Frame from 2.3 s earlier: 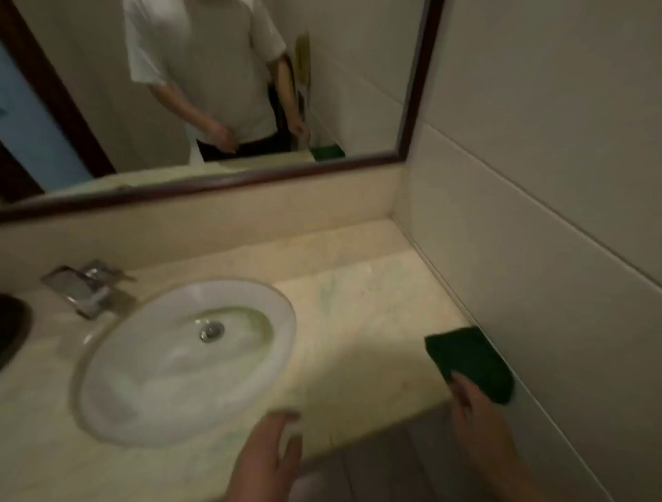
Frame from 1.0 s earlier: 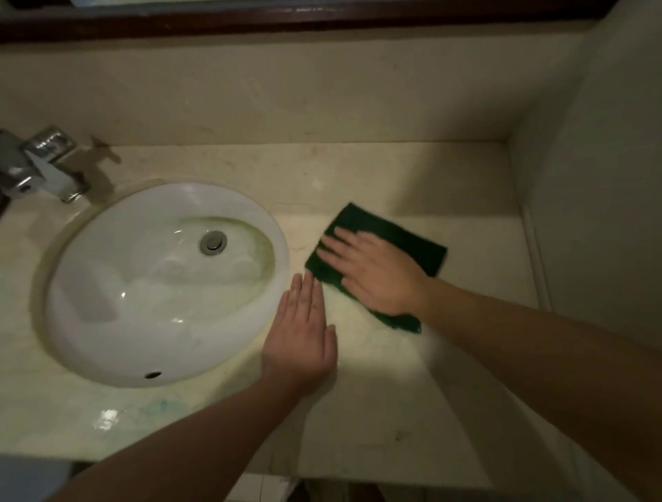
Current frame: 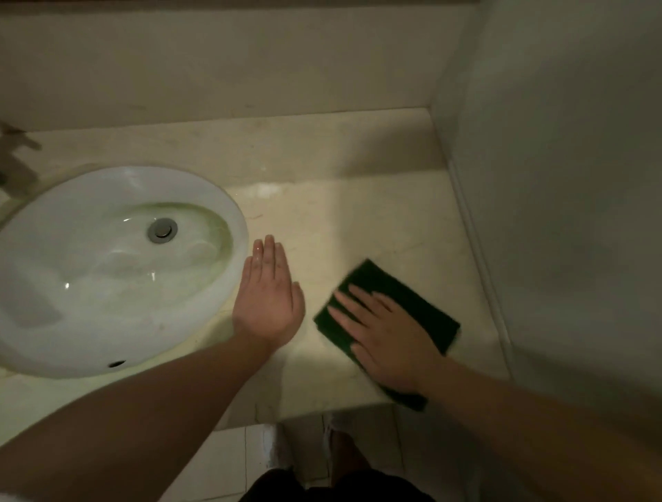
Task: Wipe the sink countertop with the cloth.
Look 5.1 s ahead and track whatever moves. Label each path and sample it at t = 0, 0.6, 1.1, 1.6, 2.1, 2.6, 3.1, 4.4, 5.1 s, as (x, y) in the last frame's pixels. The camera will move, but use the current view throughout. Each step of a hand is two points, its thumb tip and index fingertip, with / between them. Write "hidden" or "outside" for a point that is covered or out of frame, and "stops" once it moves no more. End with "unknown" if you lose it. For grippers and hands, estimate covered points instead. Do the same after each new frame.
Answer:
dark green cloth: (388, 331) (367, 305) (427, 302) (301, 270) (396, 316) (350, 358) (342, 367) (277, 384) (189, 388)
left hand: (292, 282)/(274, 245) (276, 338)/(258, 296) (276, 345)/(260, 299) (266, 342)/(250, 300) (233, 362)/(218, 315) (229, 364)/(218, 317) (230, 364)/(218, 316) (211, 362)/(192, 317) (232, 394)/(221, 339)
right hand: (352, 344)/(336, 308) (329, 292)/(335, 255) (397, 276)/(418, 250) (262, 273)/(253, 239) (358, 302)/(366, 267) (317, 351)/(323, 311) (308, 367)/(316, 326) (239, 383)/(241, 338) (259, 370)/(271, 325)

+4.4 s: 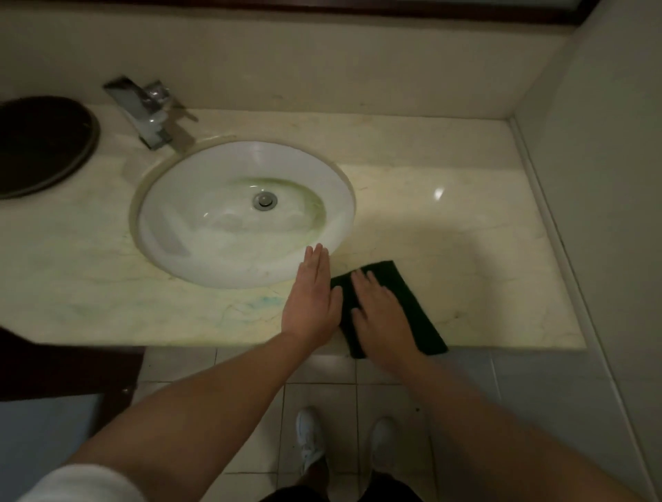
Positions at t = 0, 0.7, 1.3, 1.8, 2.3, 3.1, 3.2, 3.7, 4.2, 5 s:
dark green cloth: (389, 308) (314, 304) (293, 312) (97, 304) (103, 310) (5, 255) (39, 261) outside (32, 309) outside
left hand: (335, 285)/(320, 250) (345, 317)/(336, 274) (318, 316)/(304, 277) (119, 321)/(126, 278) (125, 334)/(136, 290) (32, 240)/(6, 219) (64, 254)/(47, 226) outside (51, 311)/(40, 280) (1, 237)/outside
right hand: (354, 306)/(354, 274) (366, 302)/(373, 272) (360, 301)/(371, 269) (237, 302)/(273, 276) (141, 289)/(166, 259) (116, 283)/(145, 253) stops

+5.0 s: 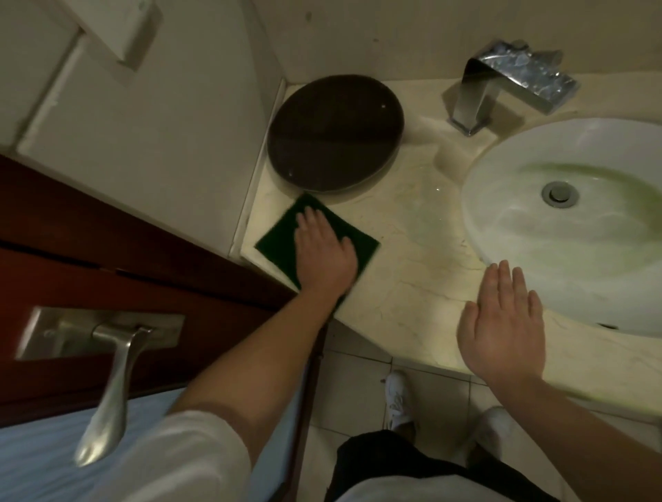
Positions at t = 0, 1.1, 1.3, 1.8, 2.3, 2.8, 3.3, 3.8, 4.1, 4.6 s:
dark green cloth: (317, 249) (378, 260) (373, 243) (438, 233) (398, 245) (442, 216) (453, 296) (453, 286) (402, 222) (538, 330)
left hand: (340, 236)/(310, 212) (403, 266)/(389, 225) (399, 237)/(380, 201) (473, 245)/(461, 205) (426, 243)/(404, 205) (481, 239)/(470, 193) (488, 312)/(496, 269) (349, 269)/(319, 242) (347, 270)/(320, 241) (343, 271)/(317, 242)
right hand: (477, 306)/(498, 271) (477, 304)/(498, 271) (478, 304)/(498, 271) (482, 307)/(503, 271) (481, 310)/(500, 273) (487, 313)/(508, 271) (505, 308)/(526, 269) (421, 279)/(449, 242) (368, 220)/(387, 186) (502, 329)/(522, 289)

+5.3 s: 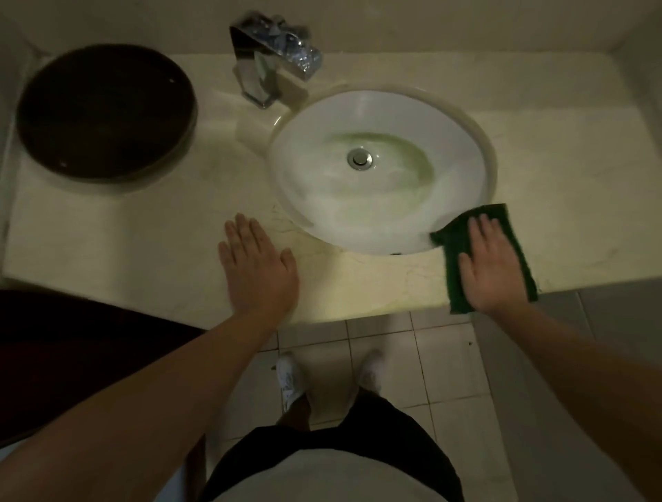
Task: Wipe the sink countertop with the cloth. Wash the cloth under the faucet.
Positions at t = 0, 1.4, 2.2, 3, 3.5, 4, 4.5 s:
dark green cloth: (485, 258) (377, 149) (328, 132) (318, 119) (319, 121) (318, 125) (324, 120)
left hand: (283, 253)/(248, 225) (381, 120)/(361, 114) (330, 117)/(319, 119) (305, 93)/(304, 99) (305, 88)/(305, 95) (285, 95)/(294, 81) (294, 87)/(304, 79)
right hand: (464, 253)/(477, 225) (378, 118)/(369, 105) (299, 27)/(293, 27) (326, 98)/(313, 124) (331, 99)/(316, 117) (310, 102)/(300, 115) (312, 103)/(312, 108)

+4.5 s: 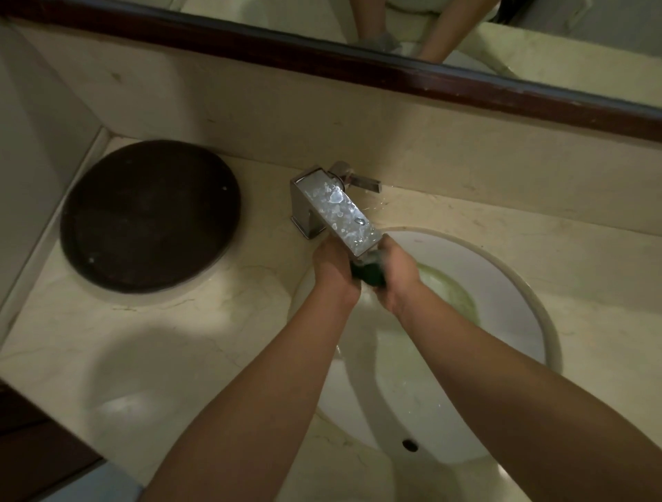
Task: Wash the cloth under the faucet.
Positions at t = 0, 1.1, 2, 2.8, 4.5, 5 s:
dark green cloth: (368, 272) (373, 262) (389, 267) (352, 297) (370, 265) (379, 270)
left hand: (345, 233)/(357, 232) (356, 251)/(345, 227) (366, 271)/(362, 270) (364, 255)/(365, 238) (369, 265)/(361, 244) (381, 257)/(376, 248)
right hand: (360, 249)/(361, 247) (395, 244)/(386, 248) (418, 245)/(388, 253) (372, 250)/(370, 251) (386, 260)/(373, 255) (405, 277)/(398, 264)

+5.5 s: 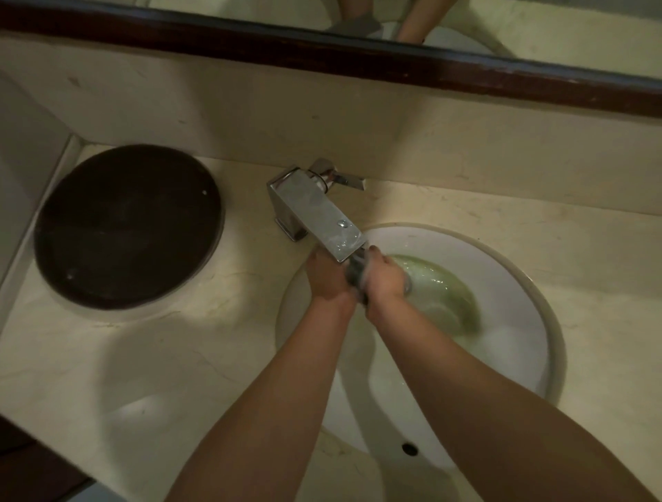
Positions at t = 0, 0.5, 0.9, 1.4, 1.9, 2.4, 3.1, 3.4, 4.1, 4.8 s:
dark green cloth: (358, 272) (368, 274) (371, 276) (401, 320) (451, 347) (445, 352) (561, 397) (564, 401) (491, 335) (475, 336)
right hand: (368, 248)/(357, 257) (382, 239)/(370, 257) (364, 175)/(347, 182) (408, 254)/(378, 291) (434, 378)/(449, 377) (441, 353)/(456, 369) (539, 432)/(626, 467) (542, 425)/(632, 446) (496, 356)/(485, 343) (490, 353)/(485, 349)

